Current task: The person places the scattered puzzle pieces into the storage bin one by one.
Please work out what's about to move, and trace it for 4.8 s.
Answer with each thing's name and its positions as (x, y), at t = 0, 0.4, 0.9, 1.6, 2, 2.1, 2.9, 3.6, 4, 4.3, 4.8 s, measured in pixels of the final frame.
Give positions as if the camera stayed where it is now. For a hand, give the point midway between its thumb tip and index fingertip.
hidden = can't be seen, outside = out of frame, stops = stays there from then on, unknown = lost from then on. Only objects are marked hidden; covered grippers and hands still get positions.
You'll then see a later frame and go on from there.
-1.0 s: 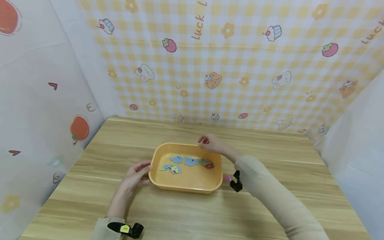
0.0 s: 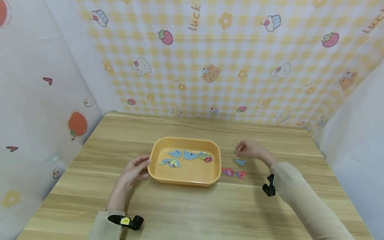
light blue triangular puzzle piece: (240, 162) (238, 161) (239, 161) (238, 153) (225, 145) (222, 145) (199, 148) (188, 160) (188, 164) stops
right hand: (235, 153) (238, 162) (237, 163) (236, 155) (224, 147) (221, 146) (197, 150) (187, 159) (185, 162) (185, 161) (190, 151)

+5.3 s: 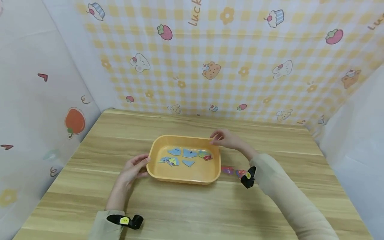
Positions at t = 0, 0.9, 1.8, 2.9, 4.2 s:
long pink and purple puzzle piece: (227, 171) (227, 171) (228, 168) (227, 151) (204, 153)
right hand: (209, 142) (227, 164) (228, 170) (228, 152) (205, 152)

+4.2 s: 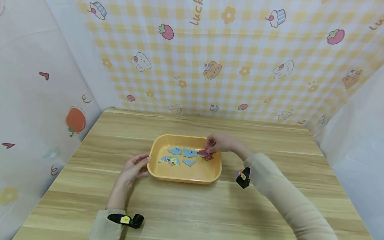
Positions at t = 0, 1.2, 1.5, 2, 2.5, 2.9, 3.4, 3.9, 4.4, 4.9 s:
long pink and purple puzzle piece: (205, 153) (202, 166) stops
small red and purple puzzle piece: (240, 173) (240, 173) (240, 173) (240, 173) (240, 173) (240, 173) (241, 174) (239, 171) (235, 162) (217, 154)
right hand: (205, 152) (202, 163) (200, 156) (214, 143) (231, 156) (237, 172) (238, 178) (236, 176) (230, 166) (213, 158)

